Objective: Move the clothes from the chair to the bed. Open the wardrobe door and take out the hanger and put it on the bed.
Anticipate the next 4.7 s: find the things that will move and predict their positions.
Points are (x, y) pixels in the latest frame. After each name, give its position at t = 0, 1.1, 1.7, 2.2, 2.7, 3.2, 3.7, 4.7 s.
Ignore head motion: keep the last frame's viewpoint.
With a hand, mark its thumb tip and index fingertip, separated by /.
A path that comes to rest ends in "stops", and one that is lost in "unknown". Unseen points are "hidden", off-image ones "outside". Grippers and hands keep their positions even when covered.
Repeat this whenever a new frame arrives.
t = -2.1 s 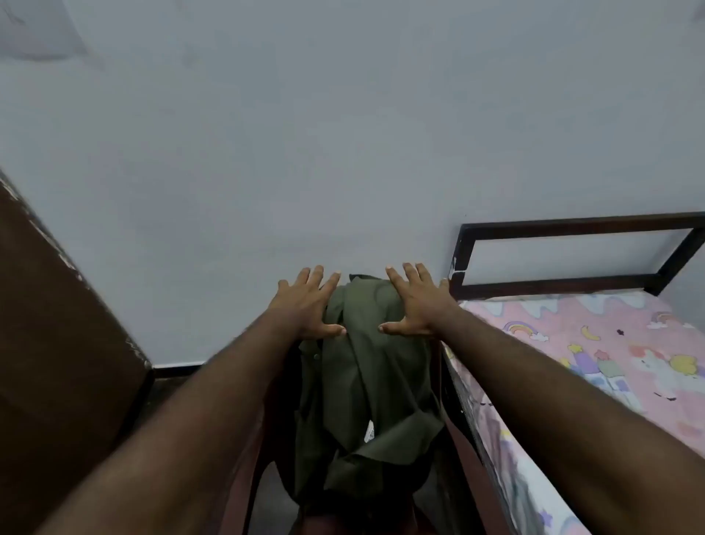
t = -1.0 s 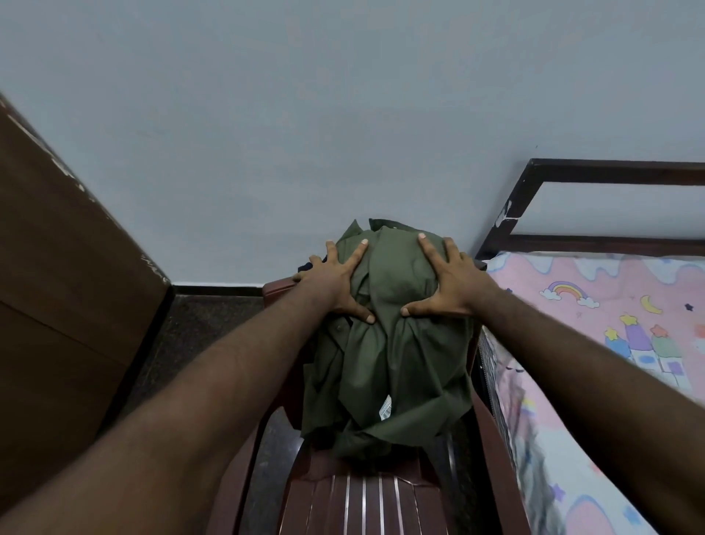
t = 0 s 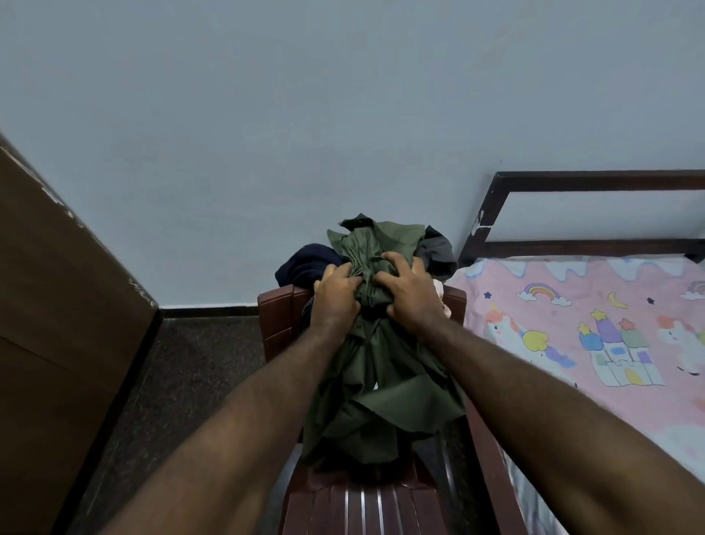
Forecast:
bundle of olive green and dark clothes: (377, 331) outside hidden hidden hidden hidden hidden hidden
left hand: (349, 299)/(361, 279) outside unknown
right hand: (396, 310)/(378, 285) outside unknown

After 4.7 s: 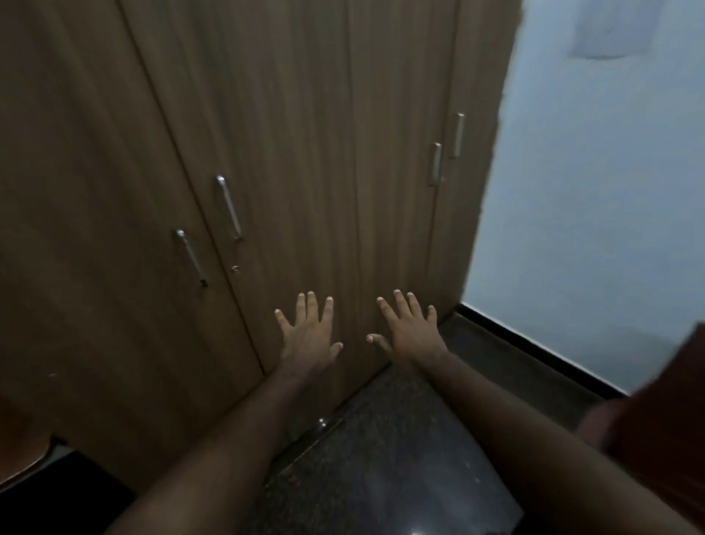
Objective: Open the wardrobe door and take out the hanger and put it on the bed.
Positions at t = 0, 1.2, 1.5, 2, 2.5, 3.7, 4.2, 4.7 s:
wooden wardrobe door: (292, 199) (283, 177) (312, 178) (297, 182) (339, 189) (404, 170) (408, 189) (408, 189)
wooden wardrobe door: (110, 265) (110, 265) (110, 265) (110, 265) (110, 265) (110, 265) (110, 265) (85, 222)
left hand: (343, 340)/(328, 292) (181, 206)/(196, 225) (232, 235)/(198, 221) (289, 245)/(275, 230) (367, 278)/(337, 234) (426, 259)/(426, 219) (309, 226)/(314, 229) (163, 234)/(188, 240)
right hand: (368, 332)/(382, 293) (246, 160)/(224, 192) (272, 163)/(241, 198) (253, 202)/(254, 174) (328, 216)/(339, 193) (478, 198)/(483, 163) (347, 211)/(360, 190) (210, 171)/(205, 182)

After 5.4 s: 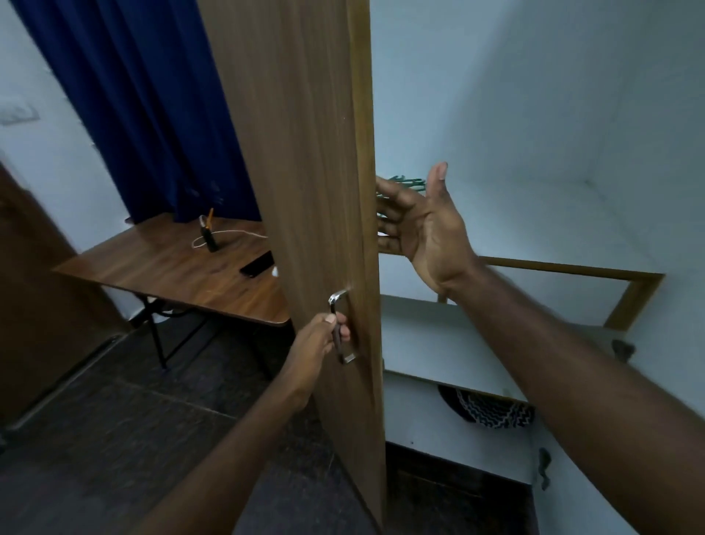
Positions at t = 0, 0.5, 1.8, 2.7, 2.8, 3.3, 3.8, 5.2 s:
wooden wardrobe door: (314, 243) (176, 246) (145, 231) (227, 218) (234, 217) (268, 212) stops
left hand: (334, 316)/(349, 322) (273, 367)/(257, 316) (271, 247)/(259, 225) (410, 72)/(395, 39) (412, 31)/outside outside outside outside
right hand: (431, 171)/(365, 187) (205, 264)/(146, 214) (294, 196)/(258, 173) (417, 69)/(416, 31) (426, 21)/outside outside outside outside

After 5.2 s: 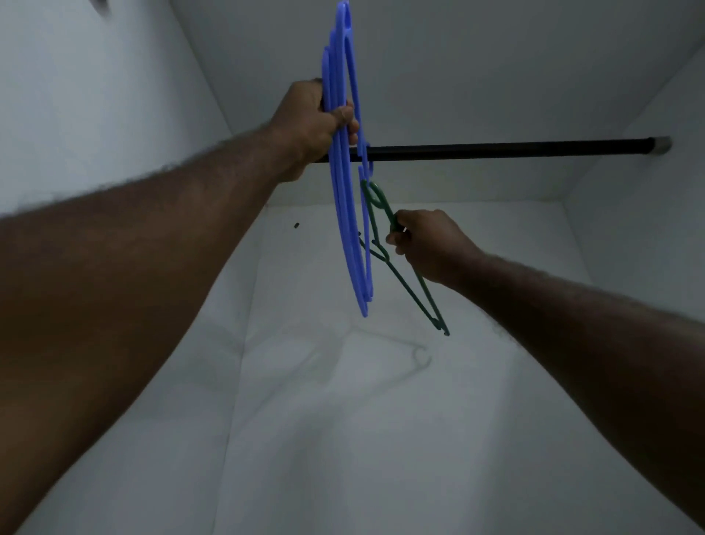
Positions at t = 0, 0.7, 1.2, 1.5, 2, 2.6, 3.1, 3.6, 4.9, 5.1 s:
bunch of blue hangers: (348, 160) (398, 392) outside outside outside outside outside hidden hidden hidden
green hanger: (399, 254) (428, 406) outside outside outside outside outside hidden outside outside
left hand: (346, 110)/(349, 110) (367, 334)/(370, 334) outside outside outside outside outside outside outside outside
right hand: (393, 231)/(394, 237) (406, 384)/(409, 390) outside outside outside unknown

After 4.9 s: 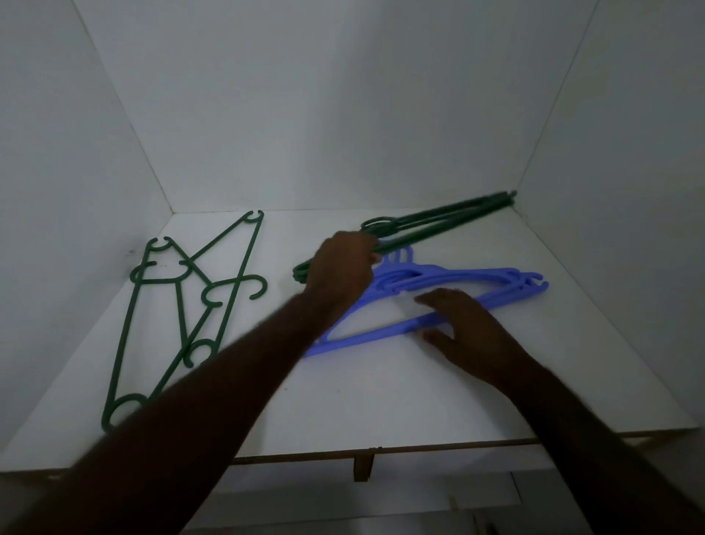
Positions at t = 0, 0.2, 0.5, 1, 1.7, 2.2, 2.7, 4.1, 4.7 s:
bunch of blue hangers: (413, 298) (407, 305) (442, 306) (414, 218) (386, 263) (361, 266) stops
green hanger: (405, 229) (389, 221) (365, 232) (383, 268) (354, 285) stops
bunch of green hangers: (399, 234) (384, 225) (363, 235) (381, 271) (365, 285) stops
green hanger: (215, 281) (215, 281) (215, 281) (215, 281) (223, 279) (164, 220) (138, 224) (223, 226) (391, 197)
green hanger: (160, 325) (160, 325) (160, 325) (160, 325) (160, 325) (142, 321) (123, 315) (172, 218) (374, 184)
left hand: (373, 250)/(373, 250) (354, 246)/(350, 251) (342, 260)/(341, 254) (357, 292)/(356, 288) (242, 297)/(213, 299) (123, 250)/(125, 263) (49, 258)/(78, 262) (116, 187)/(148, 196) (342, 167)/(336, 189)
right hand: (420, 330)/(417, 297) (418, 325)/(403, 316) (501, 350)/(467, 324) (465, 256)/(449, 243) (316, 298)/(315, 277) (205, 299)/(212, 261) (180, 263)/(172, 246) (200, 175)/(182, 161) (419, 243)/(404, 238)

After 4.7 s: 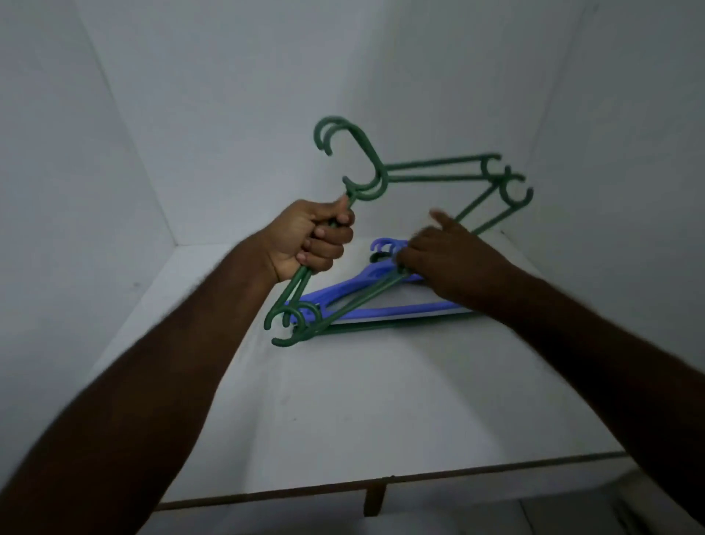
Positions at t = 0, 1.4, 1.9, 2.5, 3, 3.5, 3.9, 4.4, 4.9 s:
bunch of blue hangers: (380, 292) (468, 461) outside hidden hidden hidden hidden hidden hidden
bunch of green hangers: (380, 322) (461, 451) outside hidden hidden hidden hidden hidden hidden
green hanger: (391, 226) (488, 466) hidden hidden hidden hidden hidden hidden hidden
green hanger: (377, 215) (482, 477) hidden hidden hidden hidden hidden hidden hidden
left hand: (349, 201)/(344, 221) (428, 507)/(428, 474) outside unknown
right hand: (421, 269)/(406, 265) (496, 516)/(490, 485) outside unknown

